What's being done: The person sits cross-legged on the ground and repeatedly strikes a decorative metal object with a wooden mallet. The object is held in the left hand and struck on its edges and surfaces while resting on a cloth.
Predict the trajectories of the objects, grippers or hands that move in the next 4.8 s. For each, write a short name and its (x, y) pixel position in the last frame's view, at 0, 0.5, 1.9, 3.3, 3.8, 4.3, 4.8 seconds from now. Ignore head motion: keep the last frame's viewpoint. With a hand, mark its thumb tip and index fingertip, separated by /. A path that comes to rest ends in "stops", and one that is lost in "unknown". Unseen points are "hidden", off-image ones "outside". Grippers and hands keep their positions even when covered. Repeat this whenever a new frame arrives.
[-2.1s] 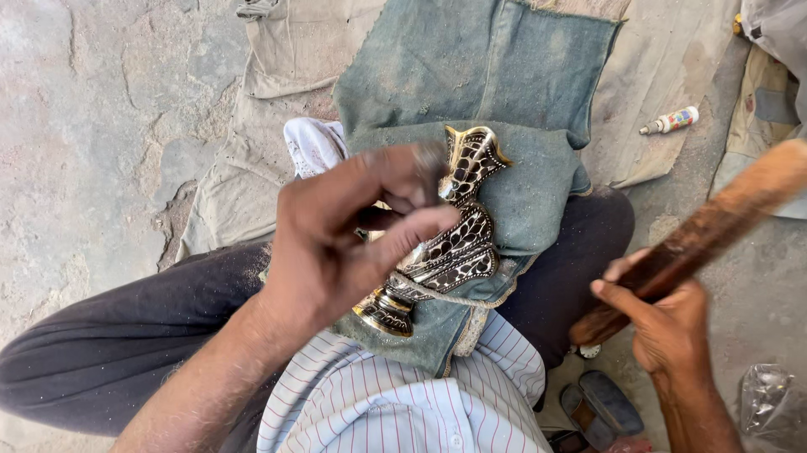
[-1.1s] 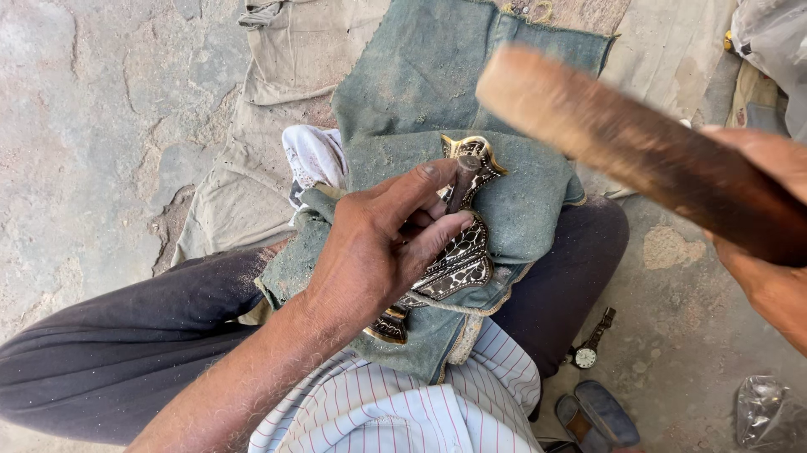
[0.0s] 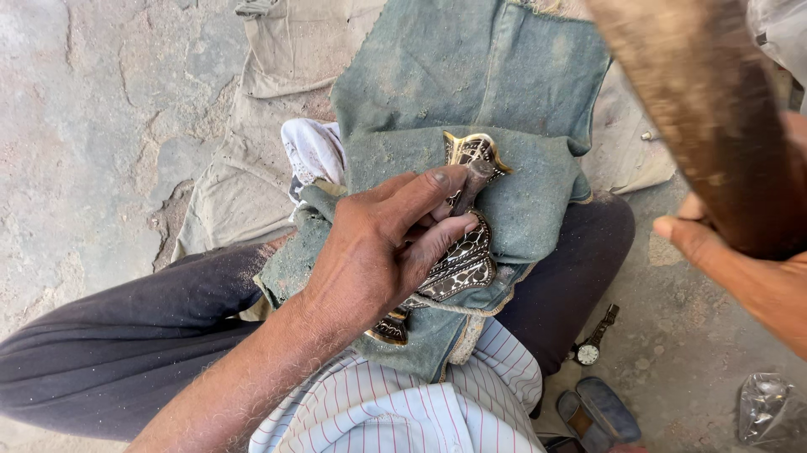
wooden mallet stick: (700, 113) (712, 124) (742, 129) (664, 198) (678, 188) outside (613, 306)
small metal chisel: (470, 189) (471, 190) (474, 198) (478, 203) (476, 206) (475, 213) (359, 324)
left hand: (469, 228)/(466, 172) (470, 231)/(465, 183) (472, 234)/(473, 186) (469, 238)/(477, 187) (467, 241)/(474, 188) (465, 242)/(474, 196) (398, 347)/(377, 320)
right hand: (671, 233)/(691, 236) (667, 228)/(668, 210) (696, 254)/(703, 245) (720, 264)/(742, 257) (739, 260)/(751, 265) (733, 269)/(756, 269) (560, 325)/(583, 306)

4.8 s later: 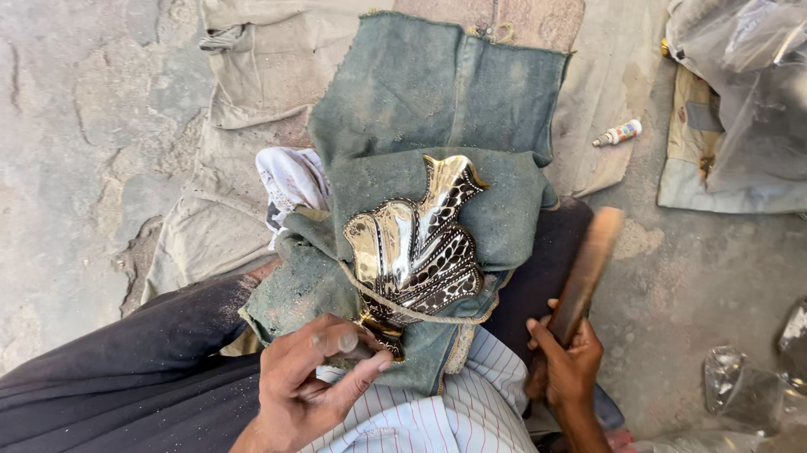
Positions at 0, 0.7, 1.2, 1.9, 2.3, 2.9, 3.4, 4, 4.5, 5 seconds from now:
wooden mallet stick: (575, 296) (672, 213) (693, 186) (648, 235) (662, 256) (590, 271) (658, 292) (608, 265) (658, 267) (665, 311)
small metal chisel: (347, 344) (453, 176) (465, 174) (520, 196) (526, 202) (531, 208) (528, 211) stops
left hand: (387, 360)/(364, 337) (460, 217)/(441, 194) (467, 215)/(456, 176) (505, 220)/(540, 172) (506, 227)/(550, 184) (510, 222)/(556, 187) (507, 229)/(549, 194) (503, 233)/(543, 194) (502, 233)/(541, 194) (502, 237)/(539, 201)
right hand: (531, 320)/(549, 299) (595, 277)/(619, 246) (656, 194)/(664, 151) (576, 293)/(593, 253) (594, 308)/(610, 291) (579, 326)/(592, 304) (592, 301)/(605, 287) (577, 327)/(587, 303) (592, 318)/(601, 304) (591, 309)/(602, 301)

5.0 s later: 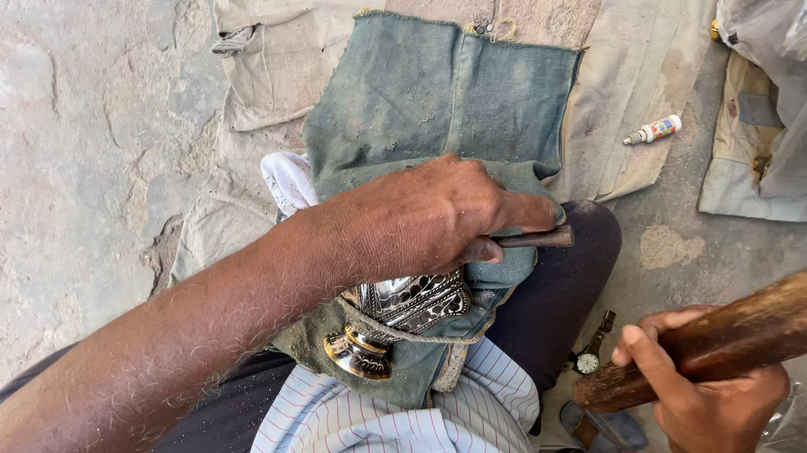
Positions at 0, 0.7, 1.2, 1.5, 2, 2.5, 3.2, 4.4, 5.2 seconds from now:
wooden mallet stick: (712, 346) (694, 315) (702, 338) (616, 303) (642, 286) (655, 288) (615, 339) (633, 294) (625, 305)
small metal chisel: (532, 239) (529, 252) (526, 237) (539, 241) (528, 230) (533, 259) (539, 278) (510, 220) (537, 264)
engraved black and brass vase: (407, 287) (407, 287) (407, 287) (407, 287) (419, 293) (420, 300) (420, 300) (421, 290) (410, 281)
left hand: (502, 263)/(548, 222) (502, 272)/(558, 236) (503, 248)/(548, 213) (533, 254)/(567, 217) (509, 260)/(535, 215) (513, 270)/(557, 241) (514, 267)/(566, 263) (494, 256)/(510, 209) (506, 282)/(553, 261)
right hand: (620, 334)/(634, 326) (589, 347)/(609, 335) (677, 316)/(708, 308) (572, 342)/(585, 321) (603, 334)/(622, 298) (610, 335)/(628, 316) (551, 374)/(576, 352) (583, 330)/(608, 287) (589, 343)/(610, 324)

